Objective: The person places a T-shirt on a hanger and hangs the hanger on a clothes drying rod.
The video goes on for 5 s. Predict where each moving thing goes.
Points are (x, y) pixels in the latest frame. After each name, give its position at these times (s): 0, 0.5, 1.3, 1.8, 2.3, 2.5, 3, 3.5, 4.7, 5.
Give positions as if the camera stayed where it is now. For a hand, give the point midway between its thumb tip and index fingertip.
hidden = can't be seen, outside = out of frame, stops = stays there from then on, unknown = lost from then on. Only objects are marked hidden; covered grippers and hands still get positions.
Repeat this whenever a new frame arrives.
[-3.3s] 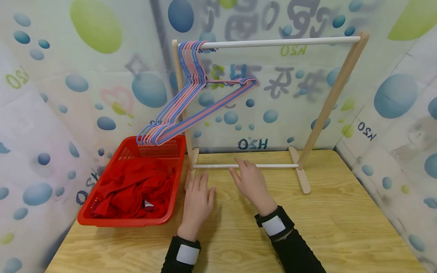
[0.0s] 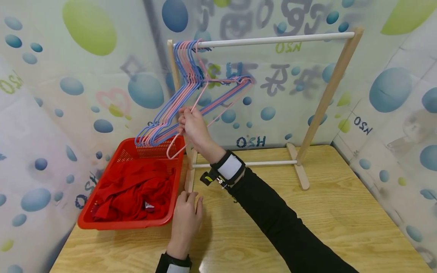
pink plastic hanger: (208, 97) (212, 94) (230, 107) (240, 125) (246, 147) (246, 153) (246, 157) (249, 159) (252, 172) (252, 172)
left hand: (205, 197) (207, 197) (207, 196) (207, 197) (207, 197) (208, 197) (207, 196) (207, 195) (167, 187) (145, 176)
right hand: (187, 109) (193, 106) (217, 134) (235, 152) (252, 170) (258, 177) (268, 185) (273, 183) (280, 185) (281, 186)

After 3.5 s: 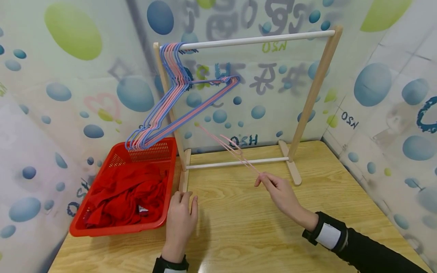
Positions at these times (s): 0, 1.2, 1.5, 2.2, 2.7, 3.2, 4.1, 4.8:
pink plastic hanger: (240, 158) (243, 170) (243, 170) (246, 171) (247, 170) (248, 170) (253, 167) (265, 161)
red T-shirt: (127, 196) (127, 196) (127, 196) (127, 196) (127, 196) (130, 195) (140, 191) (191, 176)
left hand: (200, 196) (159, 190) (136, 179) (126, 182) (126, 191) unknown
right hand: (264, 180) (271, 182) (272, 183) (274, 183) (275, 184) (276, 184) (281, 180) (292, 176)

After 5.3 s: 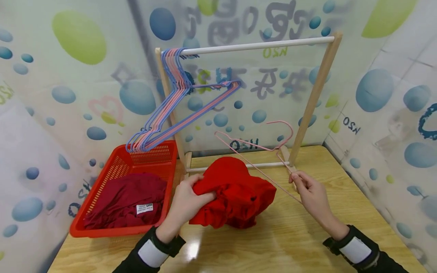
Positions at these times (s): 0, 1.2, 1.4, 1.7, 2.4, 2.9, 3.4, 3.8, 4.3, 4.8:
pink plastic hanger: (270, 162) (266, 165) (266, 165) (268, 166) (272, 165) (276, 166) (286, 168) (288, 174) (287, 177) (282, 180)
red T-shirt: (232, 193) (231, 201) (231, 201) (231, 201) (221, 207) (220, 208) (217, 208) (213, 209) stops
left hand: (218, 186) (204, 201) (203, 200) (205, 195) (199, 178) (200, 180) (198, 177) stops
right hand: (297, 178) (293, 182) (293, 182) (295, 183) (299, 182) (305, 183) (316, 182) (319, 184) (320, 187) (315, 190)

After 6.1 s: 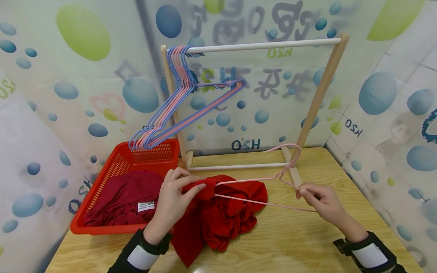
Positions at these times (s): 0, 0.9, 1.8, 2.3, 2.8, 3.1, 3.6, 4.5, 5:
pink plastic hanger: (276, 186) (267, 186) (262, 187) (260, 188) (258, 187) (256, 187) (251, 187) (249, 187) (246, 187)
left hand: (210, 183) (216, 190) (219, 192) (223, 192) (227, 191) (227, 190) (229, 188) (237, 186) (239, 186)
right hand: (305, 193) (297, 191) (294, 191) (292, 192) (290, 192) (289, 192) (284, 191) (282, 191) (279, 193)

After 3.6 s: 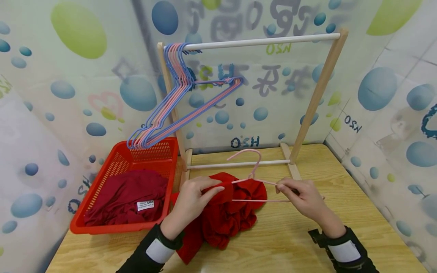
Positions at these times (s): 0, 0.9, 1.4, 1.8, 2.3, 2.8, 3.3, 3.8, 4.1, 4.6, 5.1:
pink plastic hanger: (251, 185) (248, 185) (246, 185) (243, 184) (230, 171) (224, 168) (219, 165) (214, 162) (210, 159) (208, 158) (212, 159)
red T-shirt: (220, 211) (221, 210) (221, 211) (221, 211) (219, 207) (218, 205) (218, 204) (219, 203) (227, 201) (240, 198) (253, 198)
left hand: (228, 186) (236, 184) (238, 185) (234, 183) (223, 174) (218, 171) (215, 170) (210, 168) (207, 166) (205, 166) (211, 169)
right hand: (284, 189) (281, 189) (278, 190) (279, 188) (301, 192) (264, 188) (259, 183) (269, 174) (277, 164) (297, 154) (323, 151)

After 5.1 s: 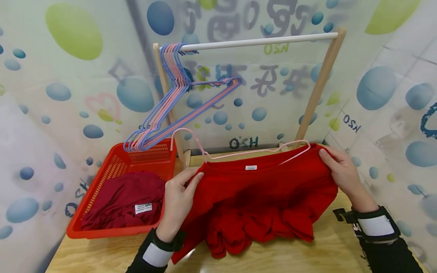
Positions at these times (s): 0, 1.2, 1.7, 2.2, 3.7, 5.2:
pink plastic hanger: (210, 161) (226, 170) (228, 170) (229, 169) (232, 170) (240, 171)
red T-shirt: (251, 200) (250, 205) (249, 207) stops
left hand: (209, 171) (222, 178) (224, 177) (224, 173) (227, 174) (235, 176)
right hand: (321, 151) (313, 168) (304, 170) (293, 170) (281, 173) (264, 173)

